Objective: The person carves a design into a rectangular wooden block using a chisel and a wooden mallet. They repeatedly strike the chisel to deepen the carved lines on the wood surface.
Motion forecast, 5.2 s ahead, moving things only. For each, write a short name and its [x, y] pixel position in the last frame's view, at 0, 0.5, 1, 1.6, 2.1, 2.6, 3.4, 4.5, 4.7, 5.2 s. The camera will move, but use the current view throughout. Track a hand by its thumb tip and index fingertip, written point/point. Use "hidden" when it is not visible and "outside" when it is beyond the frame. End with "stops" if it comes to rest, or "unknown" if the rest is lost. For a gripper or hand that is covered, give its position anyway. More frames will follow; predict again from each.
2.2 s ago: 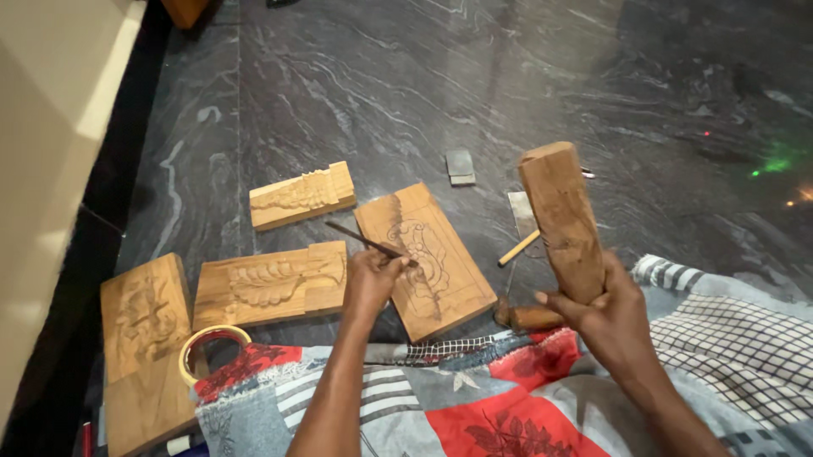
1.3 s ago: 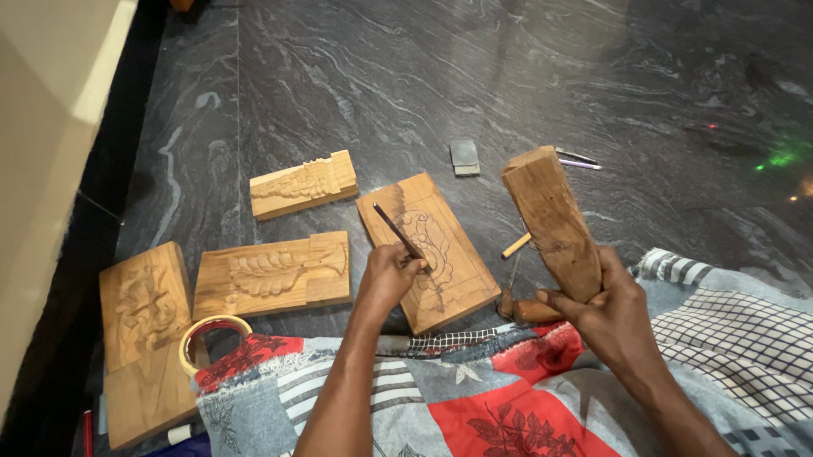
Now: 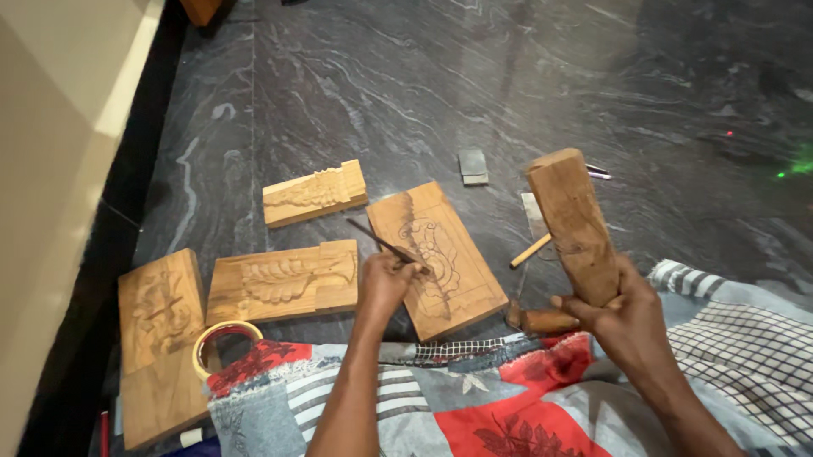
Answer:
wooden block mallet: [574, 228] [565, 235] [560, 238] [474, 197] [519, 236] [485, 248] [612, 193] [644, 152] [725, 104] [486, 159]
thin dark metal chisel: [387, 245] [405, 243] [410, 243] [440, 250] [374, 239] [389, 246] [418, 230] [438, 226] [437, 224] [451, 228]
left hand: [415, 266]/[415, 264] [427, 268]/[430, 266] [432, 269]/[429, 264] [427, 274]/[433, 279] [410, 255]/[413, 251] [415, 257]/[414, 254] [442, 251]/[439, 254] [450, 255]/[449, 256] stops
right hand: [559, 300]/[584, 264] [556, 304]/[577, 268] [556, 307]/[575, 269] [538, 234]/[550, 210] [496, 294]/[516, 277] [473, 296]/[505, 278] [567, 256]/[589, 247] [587, 238]/[622, 211] [628, 236]/[660, 223] [561, 188]/[557, 169]

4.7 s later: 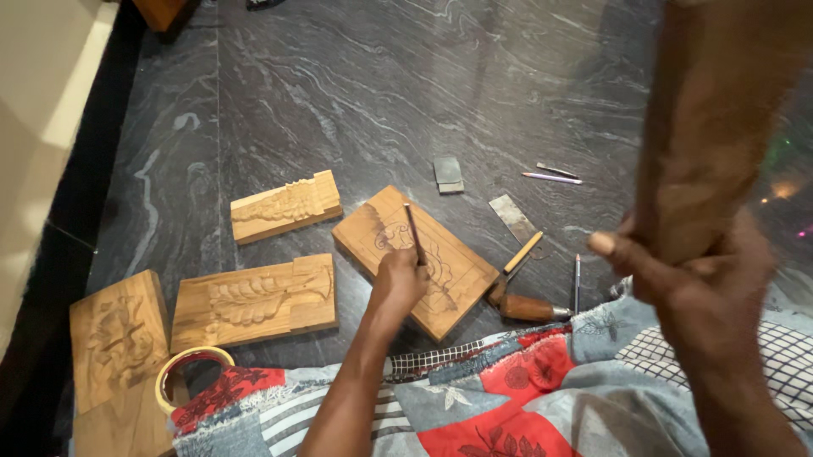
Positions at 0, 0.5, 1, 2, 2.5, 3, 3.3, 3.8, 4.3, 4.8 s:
wooden block mallet: [705, 121] [466, 174] [560, 189] [591, 214] [644, 155] [467, 177] [584, 205] [584, 226] [584, 225] [647, 149]
thin dark metal chisel: [415, 237] [431, 242] [396, 234] [410, 233] [425, 240] [432, 244] [375, 222] [403, 225] [411, 228] [434, 241]
left hand: [423, 267]/[422, 263] [428, 264]/[427, 264] [420, 259]/[421, 260] [424, 266]/[425, 264] [425, 267]/[426, 266] [426, 269]/[424, 268] [409, 249]/[412, 245] [419, 261]/[422, 258] [421, 264]/[425, 260] [426, 268]/[423, 275]
right hand: [613, 254]/[643, 240] [542, 203]/[538, 184] [564, 260]/[590, 222] [568, 283]/[596, 248] [587, 248]/[638, 212] [538, 224]/[535, 183] [559, 273]/[594, 228] [560, 295]/[588, 267] [557, 294]/[585, 266] [580, 241]/[624, 213]

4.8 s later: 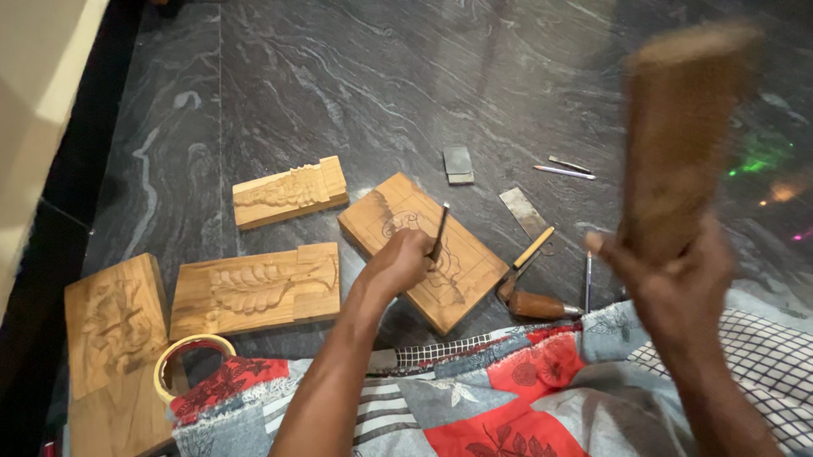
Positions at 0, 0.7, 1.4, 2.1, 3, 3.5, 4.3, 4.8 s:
wooden block mallet: [673, 150] [567, 190] [569, 227] [628, 177] [576, 232] [574, 235] [561, 240] [557, 241]
thin dark metal chisel: [440, 235] [406, 223] [411, 220] [443, 245] [366, 202] [382, 216] [395, 224] [394, 224]
left hand: [430, 262]/[427, 268] [419, 258]/[420, 251] [419, 257]/[424, 252] [425, 259]/[427, 265] [401, 236]/[406, 231] [421, 244]/[421, 250] [428, 248]/[427, 256] [428, 249]/[426, 255]
right hand: [596, 242]/[643, 214] [566, 266]/[600, 230] [556, 294]/[582, 260] [587, 258]/[634, 228] [560, 304]/[587, 268] [561, 304]/[586, 268] [552, 307]/[575, 273] [549, 309]/[571, 275]

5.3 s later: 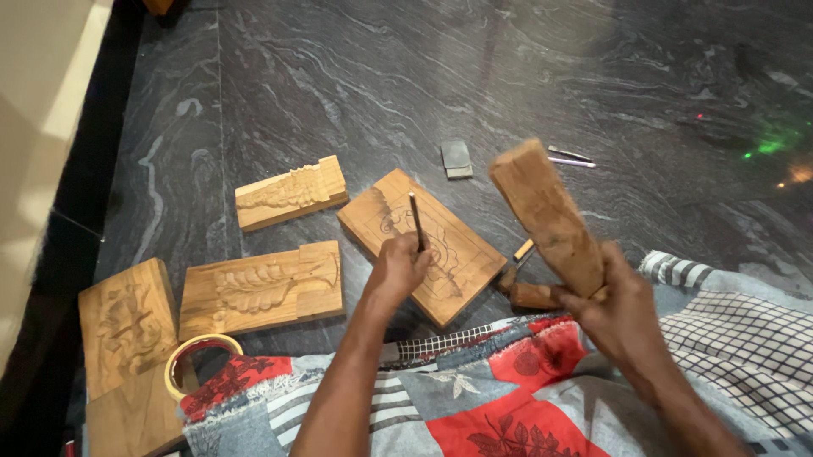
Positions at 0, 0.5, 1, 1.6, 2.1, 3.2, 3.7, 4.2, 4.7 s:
wooden block mallet: [549, 220] [470, 166] [599, 208] [588, 211] [594, 156] [578, 190] [571, 195] [571, 196] [569, 177]
thin dark metal chisel: [418, 227] [426, 234] [358, 222] [372, 227] [406, 223] [371, 226] [380, 223] [380, 224] [401, 225]
left hand: [433, 251]/[427, 250] [432, 255]/[429, 253] [402, 239]/[405, 244] [413, 247]/[416, 251] [426, 248]/[420, 248] [410, 247]/[410, 250] [416, 247]/[418, 252] [417, 246]/[420, 249] [423, 252]/[422, 254]
right hand: [545, 288]/[573, 257] [548, 209]/[542, 181] [575, 285]/[603, 260] [571, 286]/[599, 254] [565, 244]/[607, 202] [565, 266]/[595, 232] [562, 270]/[588, 236] [562, 271]/[587, 236] [560, 254]/[592, 221]

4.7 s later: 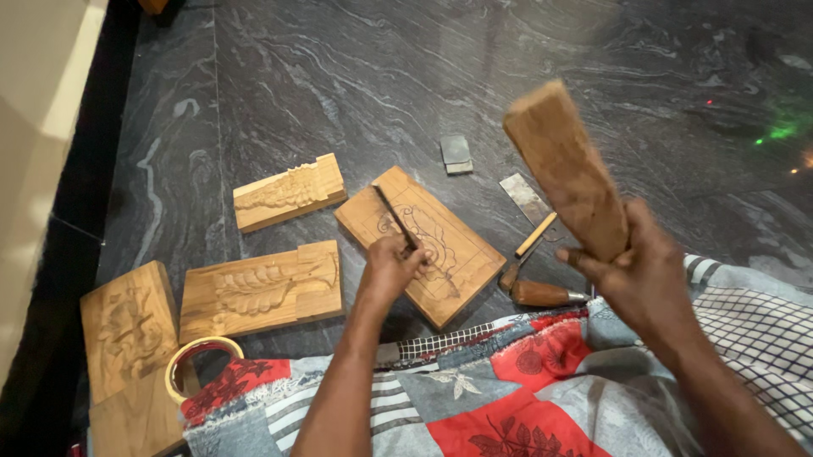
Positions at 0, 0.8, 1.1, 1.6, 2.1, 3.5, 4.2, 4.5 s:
wooden block mallet: [569, 174] [623, 49] [642, 51] [434, 190] [584, 199] [496, 243] [579, 209] [666, 139]
thin dark metal chisel: [400, 223] [419, 235] [400, 229] [414, 245] [363, 225] [430, 251] [400, 229] [441, 246]
left hand: [423, 251]/[422, 253] [433, 258]/[429, 254] [428, 256]/[421, 253] [432, 259]/[430, 259] [411, 240]/[412, 239] [437, 259]/[440, 255] [430, 250]/[430, 250] [443, 258]/[439, 256]
right hand: [561, 253]/[593, 219] [532, 140]/[612, 39] [543, 148]/[628, 51] [518, 223]/[514, 183] [559, 275]/[595, 242] [555, 296]/[567, 255] [563, 286]/[600, 256] [590, 254]/[651, 215]

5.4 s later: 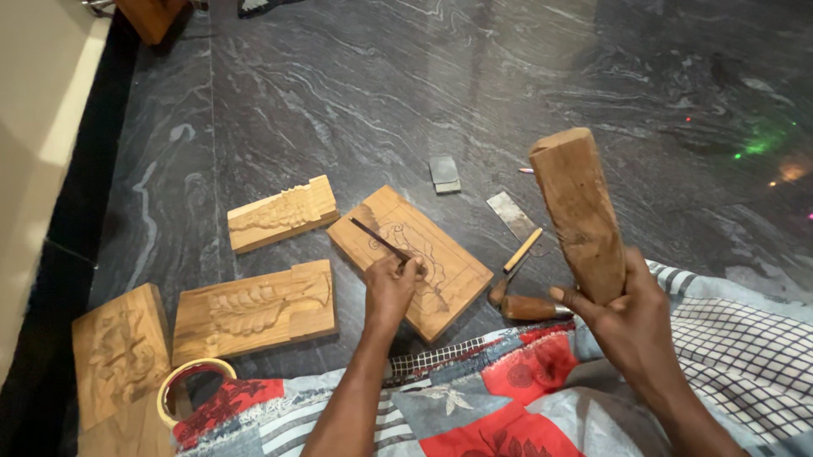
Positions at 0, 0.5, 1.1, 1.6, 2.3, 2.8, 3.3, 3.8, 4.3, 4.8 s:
wooden block mallet: [582, 217] [621, 194] [505, 212] [557, 226] [559, 216] [481, 205] [574, 208] [560, 207] [483, 181] [607, 209]
thin dark metal chisel: [385, 244] [393, 242] [445, 255] [385, 239] [389, 236] [435, 238] [372, 241] [386, 236] [410, 235] [369, 243]
left hand: [418, 258]/[419, 263] [421, 255]/[421, 258] [441, 267]/[435, 266] [414, 254]/[415, 268] [414, 249]/[410, 262] [433, 254]/[430, 255] [405, 250]/[410, 260] [414, 247]/[413, 257] [425, 245]/[420, 252] [402, 248]/[407, 250]
right hand: [556, 291]/[593, 263] [569, 282]/[612, 242] [546, 268]/[567, 216] [548, 290]/[585, 261] [548, 284]/[588, 249] [535, 255]/[540, 200] [553, 278]/[587, 240] [545, 278]/[578, 234] [528, 251]/[545, 186] [580, 279]/[616, 244]

